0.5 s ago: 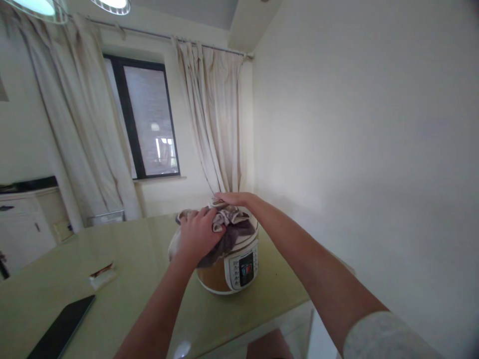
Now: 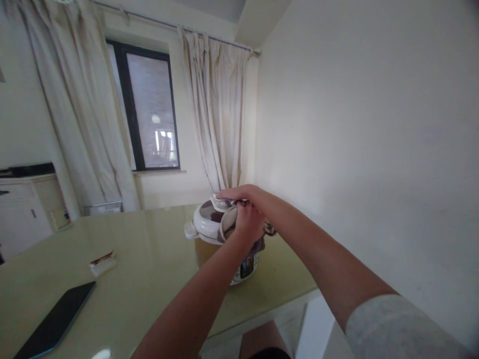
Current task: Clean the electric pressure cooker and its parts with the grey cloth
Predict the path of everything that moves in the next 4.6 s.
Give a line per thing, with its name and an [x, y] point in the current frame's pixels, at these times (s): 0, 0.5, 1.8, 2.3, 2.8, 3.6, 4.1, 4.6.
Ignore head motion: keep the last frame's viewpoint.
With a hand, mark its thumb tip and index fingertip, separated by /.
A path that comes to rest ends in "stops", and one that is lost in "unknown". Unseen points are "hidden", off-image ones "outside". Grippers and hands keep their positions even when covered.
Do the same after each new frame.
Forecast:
grey patterned cloth: [241, 227] hidden [210, 239] [184, 239] [247, 281] [215, 233] [232, 253] [247, 272]
white and gold electric pressure cooker: [220, 243] [220, 243] [237, 242] [233, 240] [240, 243] [242, 242] [239, 240] [237, 237]
right hand: [216, 196]/[221, 199] [214, 197]/[216, 201] [217, 196]/[215, 199] [212, 199]/[216, 198] [223, 206]/[224, 204] [219, 204]/[221, 202] stops

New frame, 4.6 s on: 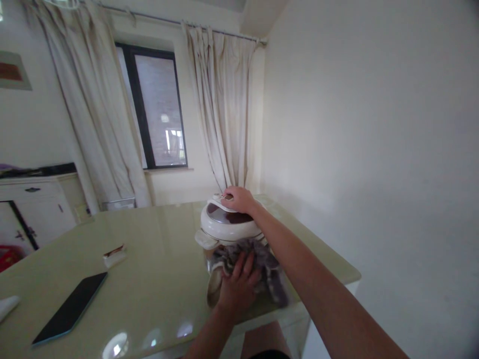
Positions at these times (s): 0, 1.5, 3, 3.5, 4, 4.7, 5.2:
grey patterned cloth: [247, 269] [210, 214] hidden hidden [235, 275] [241, 275] [227, 279]
left hand: [255, 281]/[259, 269] [221, 208]/[217, 202] unknown
right hand: [220, 201]/[223, 198] [230, 175]/[226, 193] [225, 186]/[226, 192] stops

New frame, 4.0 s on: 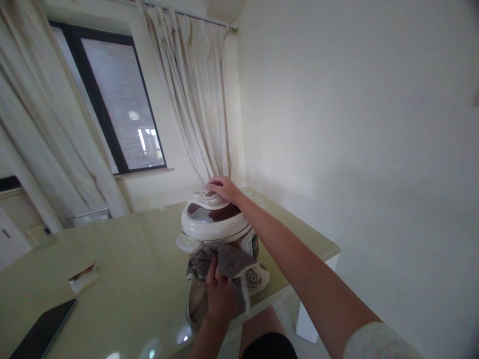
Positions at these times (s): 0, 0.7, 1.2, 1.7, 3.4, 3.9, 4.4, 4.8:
grey patterned cloth: [226, 273] [231, 272] [218, 278] [203, 285] hidden [187, 269] [219, 260] [241, 265]
left hand: [240, 281]/[241, 267] [231, 279]/[237, 277] unknown
right hand: [204, 187]/[206, 190] [205, 188]/[206, 190] [205, 188]/[206, 191] [205, 187]/[206, 190] [208, 175]/[203, 195] [207, 178]/[204, 195] stops

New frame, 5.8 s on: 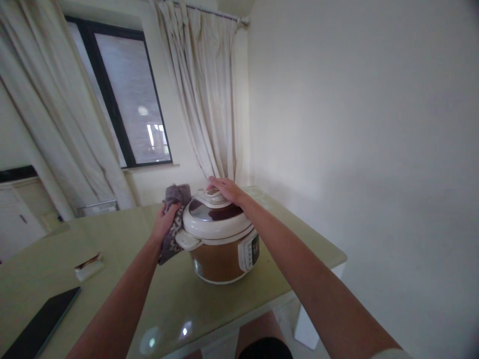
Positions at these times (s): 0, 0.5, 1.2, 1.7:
grey patterned cloth: [174, 219] [221, 230] [218, 278] hidden
left hand: [180, 203]/[181, 205] [239, 252]/[239, 236] [222, 292]/[231, 302] unknown

